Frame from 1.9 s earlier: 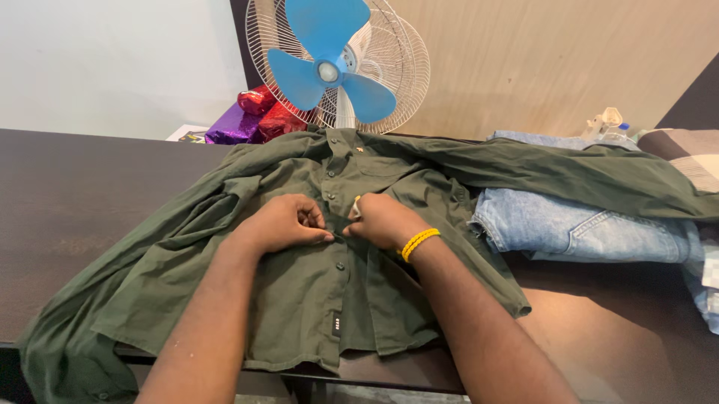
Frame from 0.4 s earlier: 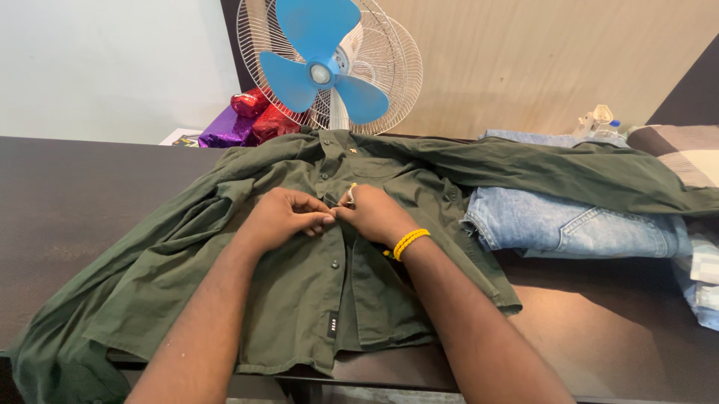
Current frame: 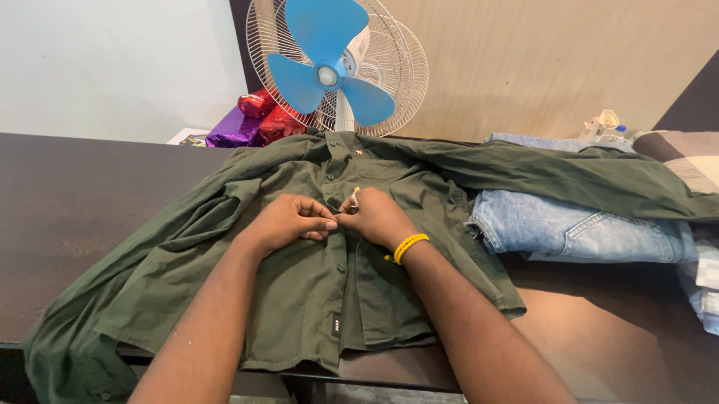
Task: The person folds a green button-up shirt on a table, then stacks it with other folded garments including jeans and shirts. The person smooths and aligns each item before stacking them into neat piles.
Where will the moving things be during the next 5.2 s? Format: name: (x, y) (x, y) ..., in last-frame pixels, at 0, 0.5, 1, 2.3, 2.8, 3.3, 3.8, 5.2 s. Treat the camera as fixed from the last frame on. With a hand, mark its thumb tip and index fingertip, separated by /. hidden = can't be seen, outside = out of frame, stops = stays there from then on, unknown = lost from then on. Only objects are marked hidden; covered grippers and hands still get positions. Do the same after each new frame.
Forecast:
left hand: (331, 225)/(331, 224) (330, 224)/(329, 224) (329, 222)/(331, 218) (321, 218)/(325, 216) (319, 215)/(325, 219) (322, 216)/(321, 217) (320, 215)/(319, 202) (310, 227)/(297, 196)
right hand: (338, 219)/(345, 211) (340, 221)/(344, 214) (339, 216)/(344, 214) (343, 219)/(335, 220) (330, 226)/(335, 222) (333, 231)/(335, 215) (332, 218)/(331, 211) (376, 233)/(389, 203)

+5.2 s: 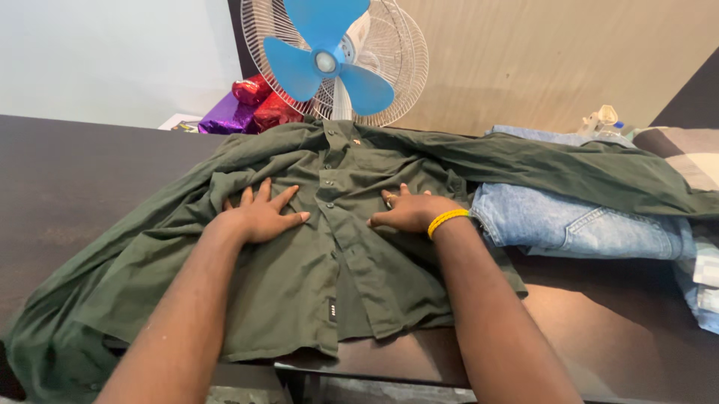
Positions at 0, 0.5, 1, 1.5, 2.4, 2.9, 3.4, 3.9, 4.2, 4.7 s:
green button-up shirt: (330, 206) (328, 195) (325, 198) (320, 191) stops
left hand: (308, 219)/(295, 188) (301, 204)/(292, 169) (316, 183)/(324, 172) (317, 242)/(316, 233) (320, 222)/(321, 216) (315, 188)/(318, 189) (317, 188)/(321, 190) (318, 188)/(319, 190) (318, 186)/(320, 188) (316, 179)/(319, 189)
right hand: (374, 226)/(387, 195) (357, 198)/(382, 175) (328, 218)/(339, 214) (347, 215)/(355, 204) (332, 215)/(336, 207) (325, 190)/(332, 191) (329, 190)/(329, 194) (330, 187)/(328, 192) (344, 175)/(330, 186) (329, 194)/(331, 189)

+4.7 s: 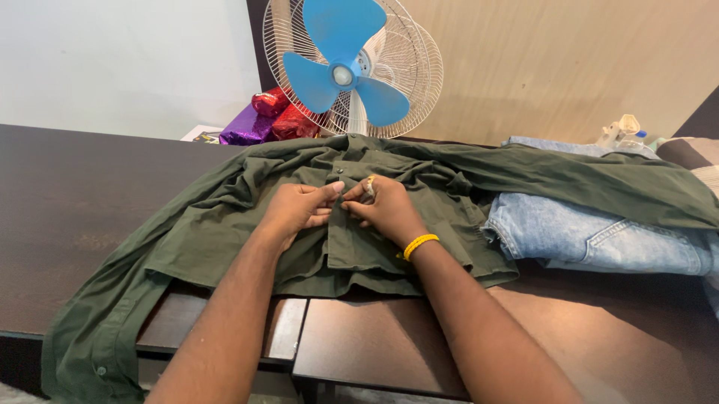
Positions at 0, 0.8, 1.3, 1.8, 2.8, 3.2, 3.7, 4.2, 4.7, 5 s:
green button-up shirt: (342, 198) (340, 200) (340, 200) (340, 201) (336, 201) (334, 200) (337, 202) (340, 196) (343, 219) (340, 256)
left hand: (334, 190)/(337, 200) (333, 198)/(333, 188) (333, 196)/(329, 181) (334, 198)/(330, 185) (330, 197)/(323, 191) (328, 197)/(320, 196) (339, 210)/(338, 202) (327, 205)/(307, 165) (330, 235)/(302, 194) (315, 238)/(277, 239)
right hand: (346, 206)/(349, 200) (341, 207)/(349, 200) (346, 201)/(350, 200) (347, 195)/(348, 195) (337, 198)/(339, 193) (337, 202)/(336, 199) (344, 206)/(341, 212) (370, 212)/(380, 173) (375, 231)/(386, 201) (384, 247)/(413, 248)

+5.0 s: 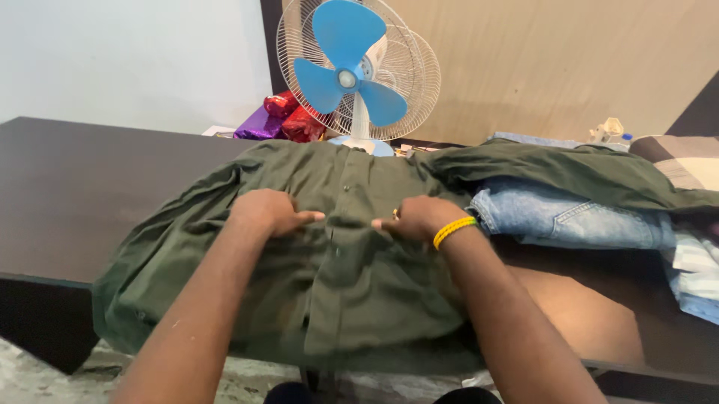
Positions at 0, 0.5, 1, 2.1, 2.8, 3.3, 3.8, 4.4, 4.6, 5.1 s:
green button-up shirt: (340, 236) (342, 241) (347, 264) (331, 286) (337, 281) (352, 283) (351, 278) (351, 263) (353, 259) (352, 257)
left hand: (319, 219)/(284, 221) (320, 200)/(307, 177) (322, 221)/(305, 194) (297, 221)/(289, 188) (229, 191)/(217, 177) (175, 240)/(179, 232) (165, 209)/(148, 193) (154, 234)/(144, 214) (161, 213)/(124, 205) (71, 188)/(58, 193)
right hand: (379, 228)/(405, 232) (369, 206)/(383, 182) (375, 224)/(388, 196) (371, 203)/(386, 201) (365, 218)/(393, 188) (302, 199)/(292, 173) (209, 230)/(232, 197) (243, 217)/(249, 188) (252, 211)/(258, 182) (265, 191)/(271, 173)

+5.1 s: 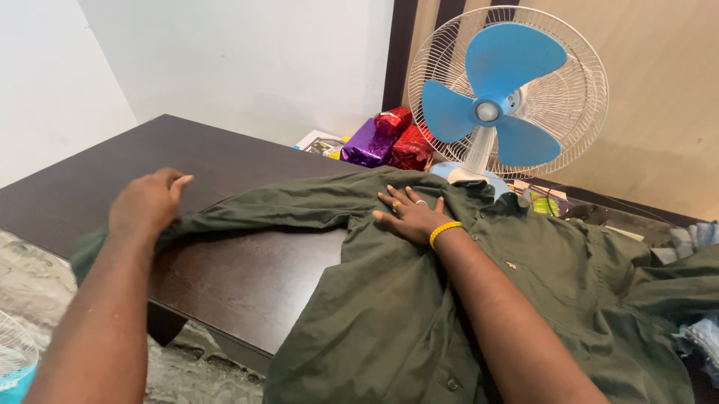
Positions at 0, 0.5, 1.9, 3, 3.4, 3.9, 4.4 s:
green button-up shirt: (463, 314) (466, 310) (473, 296) (447, 306) (438, 330) (412, 317) (420, 319)
left hand: (193, 185)/(180, 186) (180, 206)/(173, 191) (104, 216)/(87, 212) (238, 130)/(224, 109) (466, 242)/(456, 235) (371, 240)/(364, 216) (377, 235)/(351, 206)
right hand: (376, 218)/(381, 194) (348, 245)/(344, 207) (311, 212)/(314, 196) (341, 147)/(316, 159) (412, 207)/(401, 199) (496, 296)/(455, 265) (543, 364)/(492, 303)

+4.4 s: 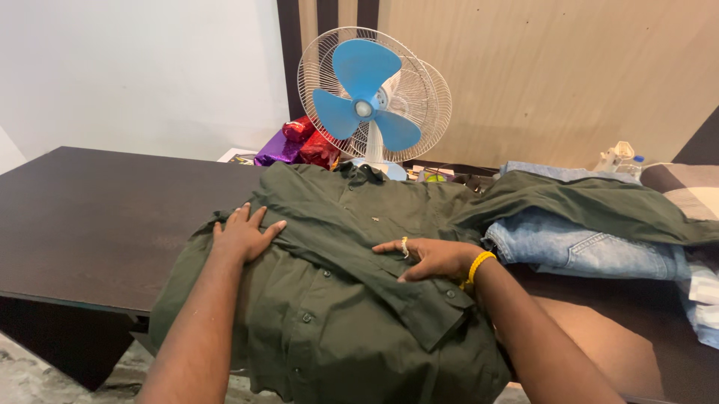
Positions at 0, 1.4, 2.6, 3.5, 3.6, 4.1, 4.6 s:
green button-up shirt: (326, 281) (281, 276) (279, 268) (326, 282) (328, 284) (323, 287) (322, 293)
left hand: (284, 221)/(261, 204) (247, 220)/(231, 199) (457, 239)/(436, 205) (302, 159)/(349, 142) (261, 177)/(319, 153) (166, 194)/(202, 198) (230, 263)/(229, 251)
right hand: (408, 283)/(373, 251) (342, 227)/(356, 206) (599, 187)/(620, 183) (356, 127)/(332, 116) (312, 149)/(316, 161) (355, 226)/(367, 202) (366, 217)/(382, 199)

